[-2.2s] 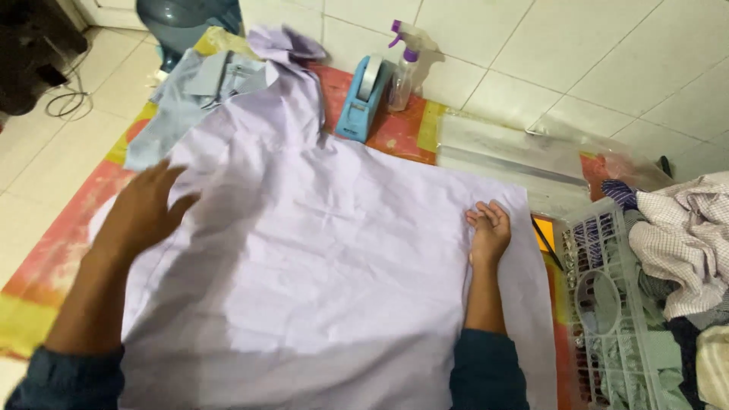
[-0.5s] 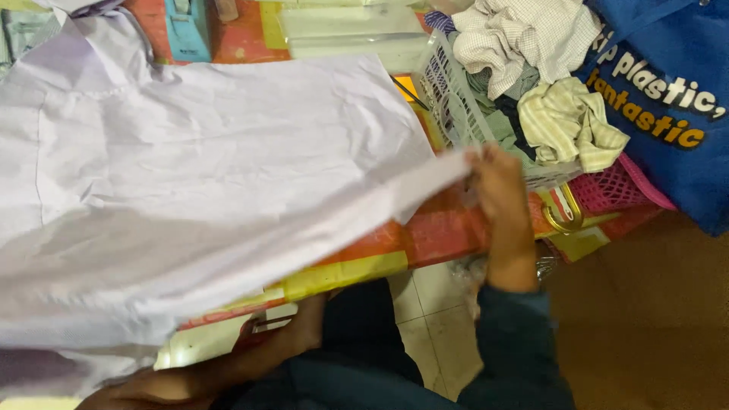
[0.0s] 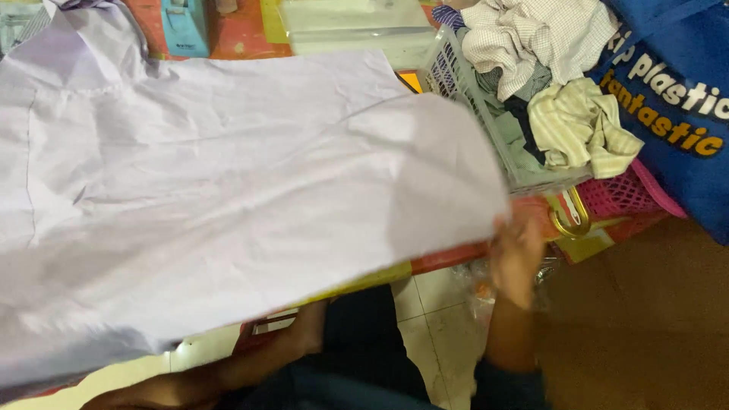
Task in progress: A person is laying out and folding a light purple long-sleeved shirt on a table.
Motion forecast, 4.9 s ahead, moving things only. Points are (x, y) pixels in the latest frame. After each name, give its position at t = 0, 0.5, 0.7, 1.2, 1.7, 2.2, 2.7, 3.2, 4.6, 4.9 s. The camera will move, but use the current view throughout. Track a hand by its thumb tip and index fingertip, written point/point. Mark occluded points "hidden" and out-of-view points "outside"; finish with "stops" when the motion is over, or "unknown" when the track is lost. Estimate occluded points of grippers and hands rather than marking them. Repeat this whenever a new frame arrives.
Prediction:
light purple long-sleeved shirt: (211, 188) (204, 191) (217, 204) (217, 204) (217, 204) (217, 204) (217, 204) (217, 204) (217, 204) (212, 193)
right hand: (495, 215)/(513, 210) (429, 228)/(447, 210) (290, 251)/(287, 215) (408, 204)/(419, 180) (406, 204)/(418, 179) (406, 202)/(417, 176) (407, 203)/(422, 179) (372, 207)/(383, 180) (399, 143)/(412, 122) (426, 133)/(427, 112)

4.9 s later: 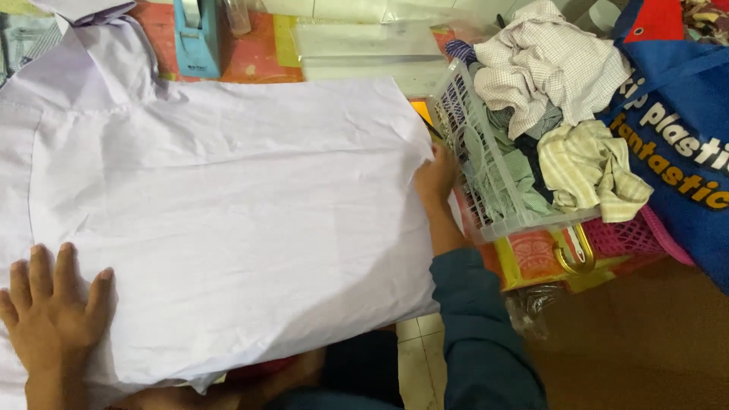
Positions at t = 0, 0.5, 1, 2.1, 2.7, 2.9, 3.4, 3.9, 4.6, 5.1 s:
light purple long-sleeved shirt: (205, 222) (203, 219) (205, 222) (203, 224) (202, 227) (202, 226) (202, 228) (204, 229) (203, 226) (189, 223)
right hand: (428, 164)/(430, 143) (424, 159)/(425, 142) (424, 168)/(425, 177) (435, 167)/(436, 164) (412, 176)/(422, 161) (410, 173)/(425, 159) (432, 155)/(438, 150) (437, 175)/(440, 169) (398, 161)/(408, 142) (381, 105)/(395, 104)

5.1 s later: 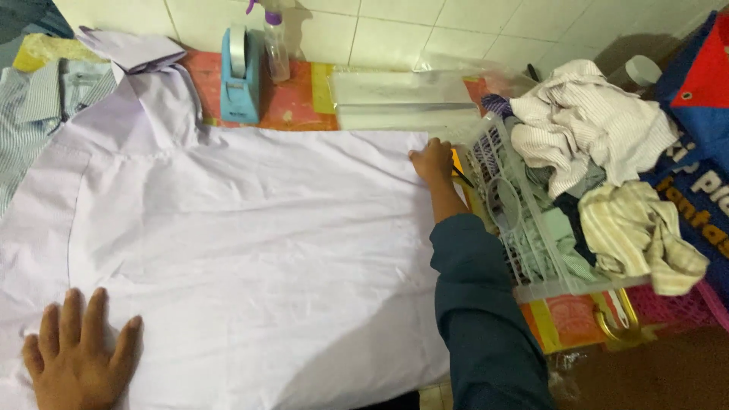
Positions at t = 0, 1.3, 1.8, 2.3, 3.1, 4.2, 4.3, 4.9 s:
light purple long-sleeved shirt: (222, 268) (257, 273) stops
left hand: (138, 326)/(97, 290) (141, 322)/(118, 308) (182, 348)/(147, 307) (310, 348)/(306, 307) (300, 330)/(297, 289) (196, 328)/(177, 293) (149, 339)/(117, 304) (256, 409)/(243, 370)
right hand: (415, 152)/(429, 151) (437, 292)/(450, 261) (412, 372)/(424, 330) (348, 361)/(357, 323) (324, 328)/(324, 290) (406, 274)/(408, 260) (434, 258)/(448, 230) (369, 387)/(368, 356)

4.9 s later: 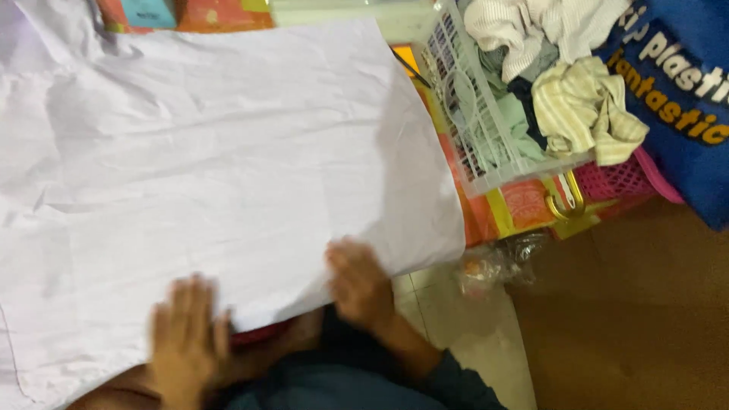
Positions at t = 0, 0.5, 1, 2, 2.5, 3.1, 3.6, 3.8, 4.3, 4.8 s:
light purple long-sleeved shirt: (199, 177) (190, 185) (178, 213) (206, 196) (215, 196) (220, 211) (211, 213) (210, 222) (176, 146) (180, 154)
left hand: (225, 316)/(203, 284) (21, 375)/(14, 333) (89, 341)/(44, 322) (165, 367)/(155, 353) (193, 357)/(184, 350) outside outside outside outside outside
right hand: (332, 281)/(328, 254) (437, 244)/(431, 219) (356, 263)/(346, 241) (454, 259)/(452, 218) (461, 251)/(455, 236) (482, 222)/(471, 212) (472, 225)/(466, 220) (479, 230)/(463, 217) (425, 114)/(429, 110) (437, 159)/(440, 159)

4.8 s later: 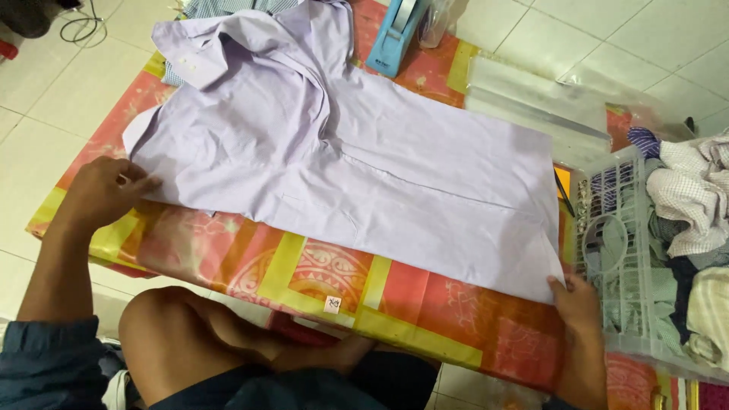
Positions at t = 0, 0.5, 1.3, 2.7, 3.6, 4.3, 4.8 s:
light purple long-sleeved shirt: (347, 159) (351, 166) (344, 164) (330, 214) (326, 203) stops
left hand: (156, 179)/(141, 185) (153, 185)/(134, 187) (144, 186)/(125, 178) (274, 232)/(261, 188) (175, 189)/(171, 166) (278, 243)/(261, 203) (254, 237)/(233, 198)
right hand: (551, 277)/(552, 279) (546, 284)/(556, 275) (550, 287)/(564, 271) (485, 268)/(484, 265) (480, 250)/(485, 242) (492, 295)/(513, 268) (500, 300)/(524, 278)

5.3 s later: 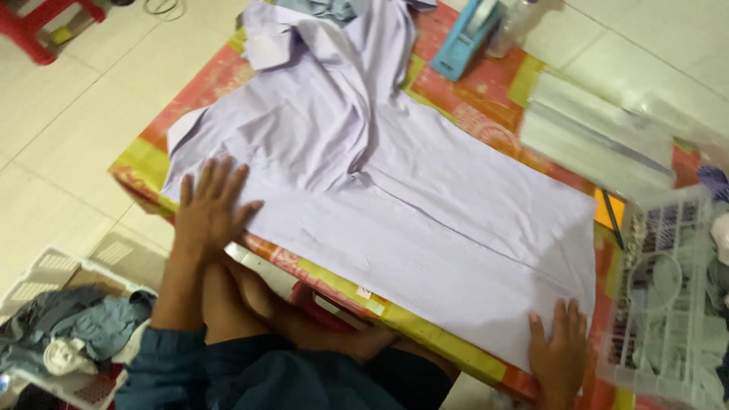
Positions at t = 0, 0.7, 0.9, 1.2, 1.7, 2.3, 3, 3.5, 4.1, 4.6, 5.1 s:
left hand: (259, 204)/(246, 165) (156, 198)/(172, 185) (161, 199)/(166, 193) (159, 187)/(161, 186) (182, 182)/(177, 182) (273, 217)/(273, 201) (259, 202)/(261, 167) (395, 269)/(408, 236) (344, 220)/(346, 183) (336, 223)/(336, 176) (277, 193)/(254, 150)
right hand: (533, 319)/(562, 302) (537, 312)/(566, 301) (537, 315)/(567, 302) (537, 317)/(566, 302) (538, 315)/(565, 301) (505, 298)/(540, 278) (523, 332)/(551, 315) (421, 282)/(438, 253) (538, 308)/(570, 295) (534, 311)/(567, 297) (421, 195)/(440, 162)

